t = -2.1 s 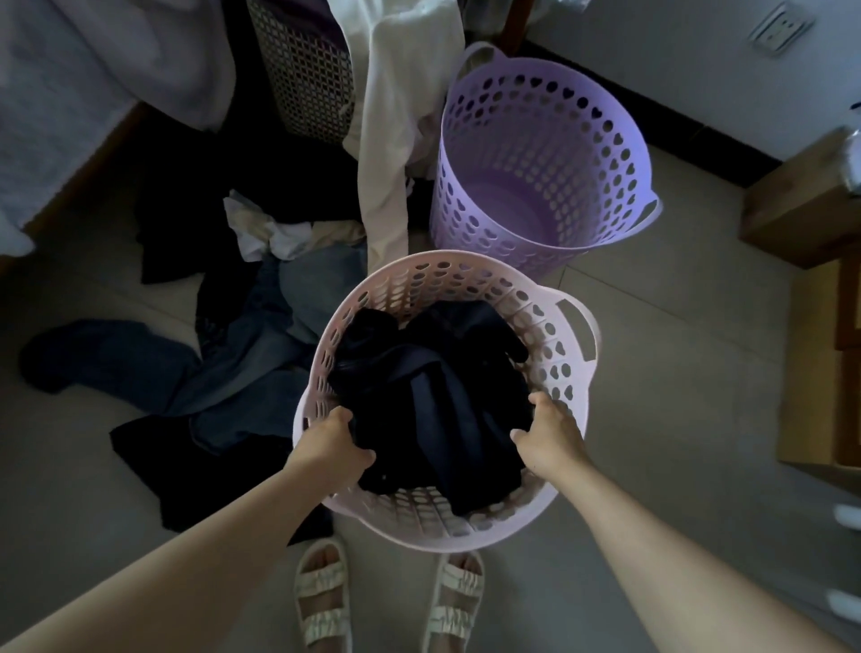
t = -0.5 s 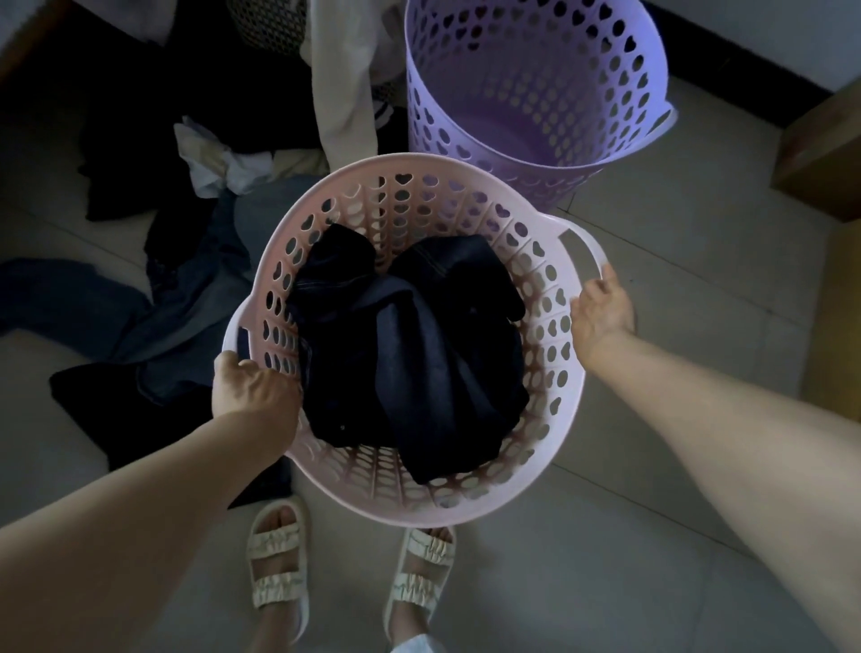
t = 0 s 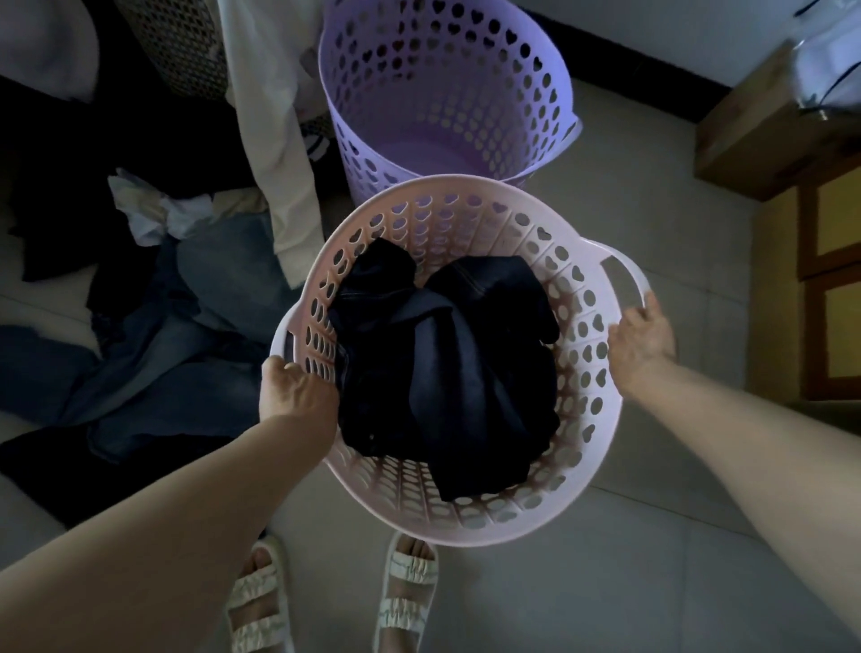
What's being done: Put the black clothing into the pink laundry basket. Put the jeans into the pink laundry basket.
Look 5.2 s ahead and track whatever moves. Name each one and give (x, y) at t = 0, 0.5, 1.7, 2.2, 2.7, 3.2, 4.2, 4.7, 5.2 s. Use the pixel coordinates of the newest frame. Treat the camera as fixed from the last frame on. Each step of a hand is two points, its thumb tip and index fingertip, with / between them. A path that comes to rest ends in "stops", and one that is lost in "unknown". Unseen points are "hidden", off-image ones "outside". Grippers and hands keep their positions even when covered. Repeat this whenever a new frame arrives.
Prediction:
pink laundry basket: (457, 361) (478, 381) (392, 316) stops
black clothing: (447, 370) (469, 386) (403, 308) stops
dark navy jeans: (81, 471) (81, 471) (81, 471) (81, 471) (81, 471) (124, 499) (0, 479) outside hidden
left hand: (316, 407)/(317, 392) (352, 404)/(354, 389) (309, 390)/(324, 336) (57, 463)/(50, 371) (31, 538)/(14, 474) (135, 538)/(98, 491) outside outside unknown
right hand: (621, 362)/(621, 331) (629, 390)/(634, 369) (475, 396)/(450, 342) (240, 435)/(211, 403) (161, 451)/(141, 434) (202, 500)/(198, 444) outside/(13, 415) outside unknown

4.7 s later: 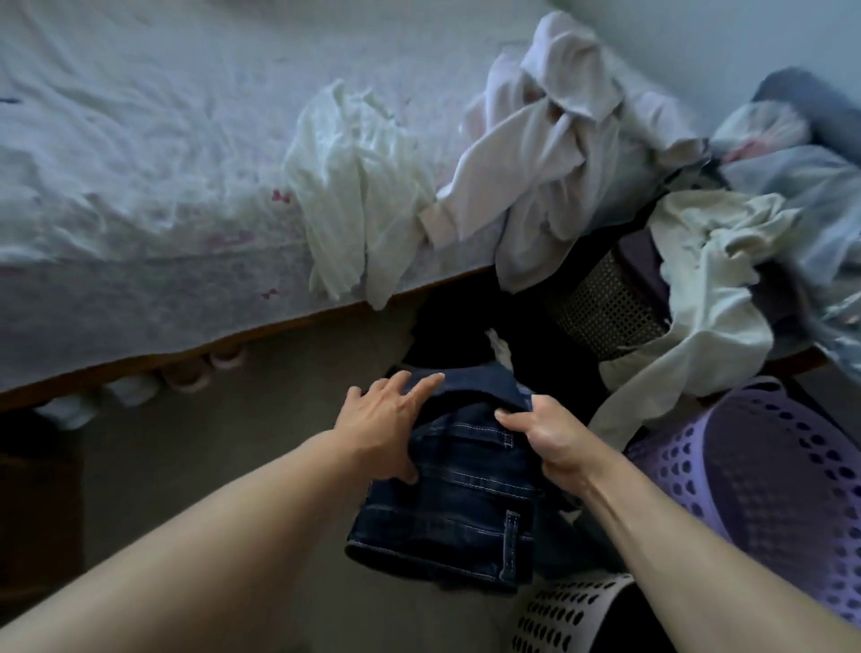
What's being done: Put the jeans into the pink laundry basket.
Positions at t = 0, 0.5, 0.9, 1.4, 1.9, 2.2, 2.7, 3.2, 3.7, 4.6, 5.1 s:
dark navy jeans: (451, 478) (556, 460) (750, 392) hidden hidden hidden hidden hidden outside outside outside
left hand: (418, 474)/(441, 365) (524, 455)/(540, 276) (802, 261)/outside unknown
right hand: (493, 413)/(476, 407) (605, 331)/(583, 301) outside unknown

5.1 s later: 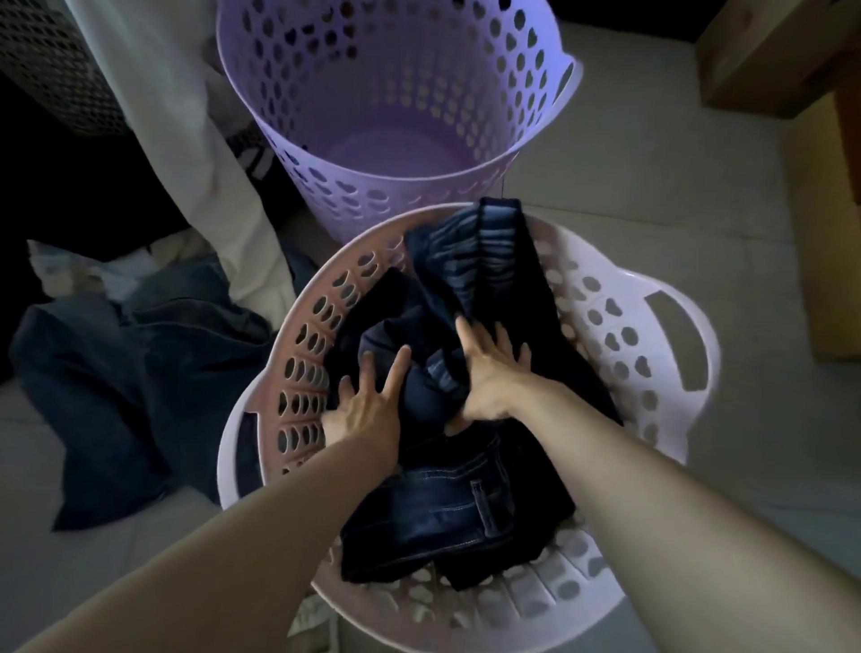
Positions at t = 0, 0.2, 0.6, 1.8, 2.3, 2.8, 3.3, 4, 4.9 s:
dark navy jeans: (444, 411) (435, 434) (428, 440) (437, 359) stops
medium blue jeans: (134, 397) (134, 397) (134, 397) (134, 397) (134, 397) (134, 397) (137, 420) outside hidden
left hand: (390, 454)/(400, 339) (395, 462)/(406, 364) (389, 451)/(402, 385) (289, 509)/(248, 422) outside (16, 501)/(12, 427) (126, 447)/(110, 400) outside unknown
right hand: (448, 431)/(460, 310) (444, 452)/(443, 359) (445, 434)/(431, 377) (306, 502)/(309, 417) outside/(13, 406) (108, 463)/(101, 381) (173, 426)/(172, 384) (62, 335)/(57, 328) unknown

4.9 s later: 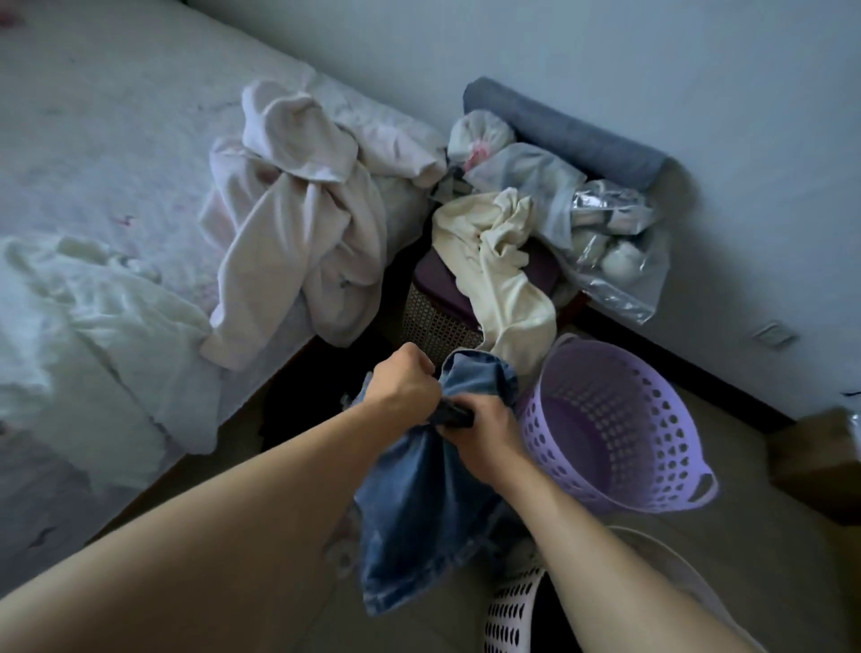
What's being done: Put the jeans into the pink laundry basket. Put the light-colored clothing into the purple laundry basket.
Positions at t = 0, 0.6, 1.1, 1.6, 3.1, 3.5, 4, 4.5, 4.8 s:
medium blue jeans: (430, 478) (568, 397) (813, 388) outside outside outside stops
left hand: (425, 384)/(433, 372) (622, 330)/(603, 253) outside unknown
right hand: (439, 418)/(438, 420) (731, 225)/(756, 156) outside unknown

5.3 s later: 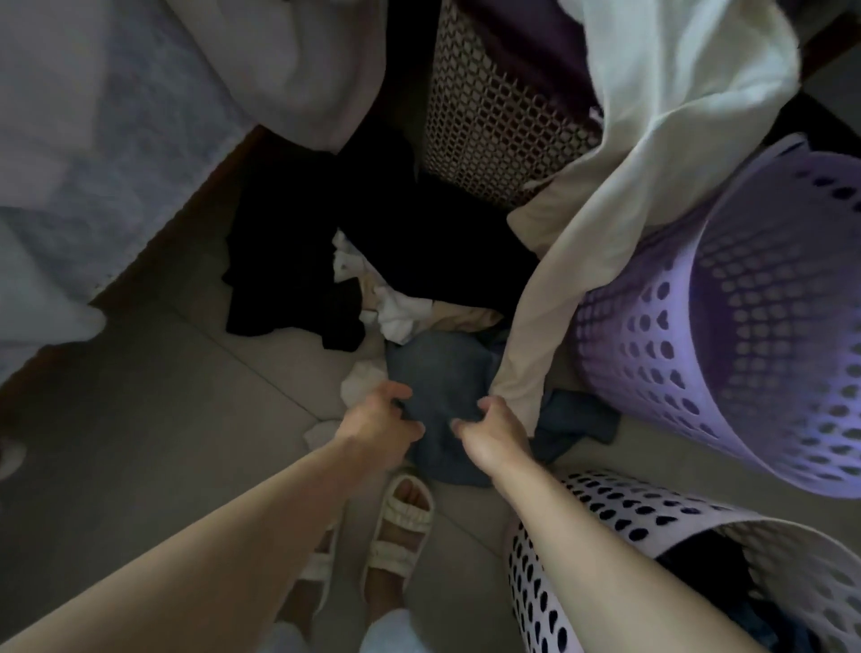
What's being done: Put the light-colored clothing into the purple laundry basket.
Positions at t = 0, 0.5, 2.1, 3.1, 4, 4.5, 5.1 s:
light blue jeans: (451, 397) (447, 400) (523, 302) outside (766, 313) stops
left hand: (418, 422)/(408, 392) (420, 401)/(409, 377) (457, 107)/(443, 145) unknown
right hand: (455, 414)/(480, 394) (455, 373)/(468, 368) outside unknown

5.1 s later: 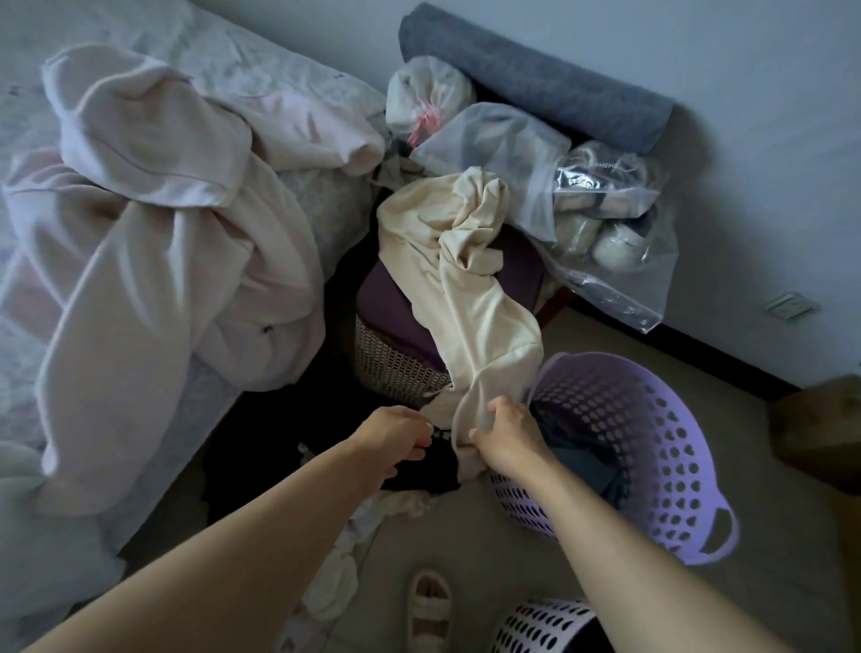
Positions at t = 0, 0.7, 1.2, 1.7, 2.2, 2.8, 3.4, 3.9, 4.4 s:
cream long-sleeved top: (460, 289) (465, 282) (468, 283) (473, 285) (486, 264) (513, 207) (829, 193) outside outside
left hand: (430, 425)/(437, 419) (470, 378)/(465, 373) (470, 365)/(471, 348) (432, 288)/(440, 272) (435, 201)/(407, 143) outside unknown
right hand: (469, 427)/(490, 406) (458, 398)/(458, 381) (513, 362)/(514, 356) (567, 252)/(551, 236) (640, 10)/outside unknown

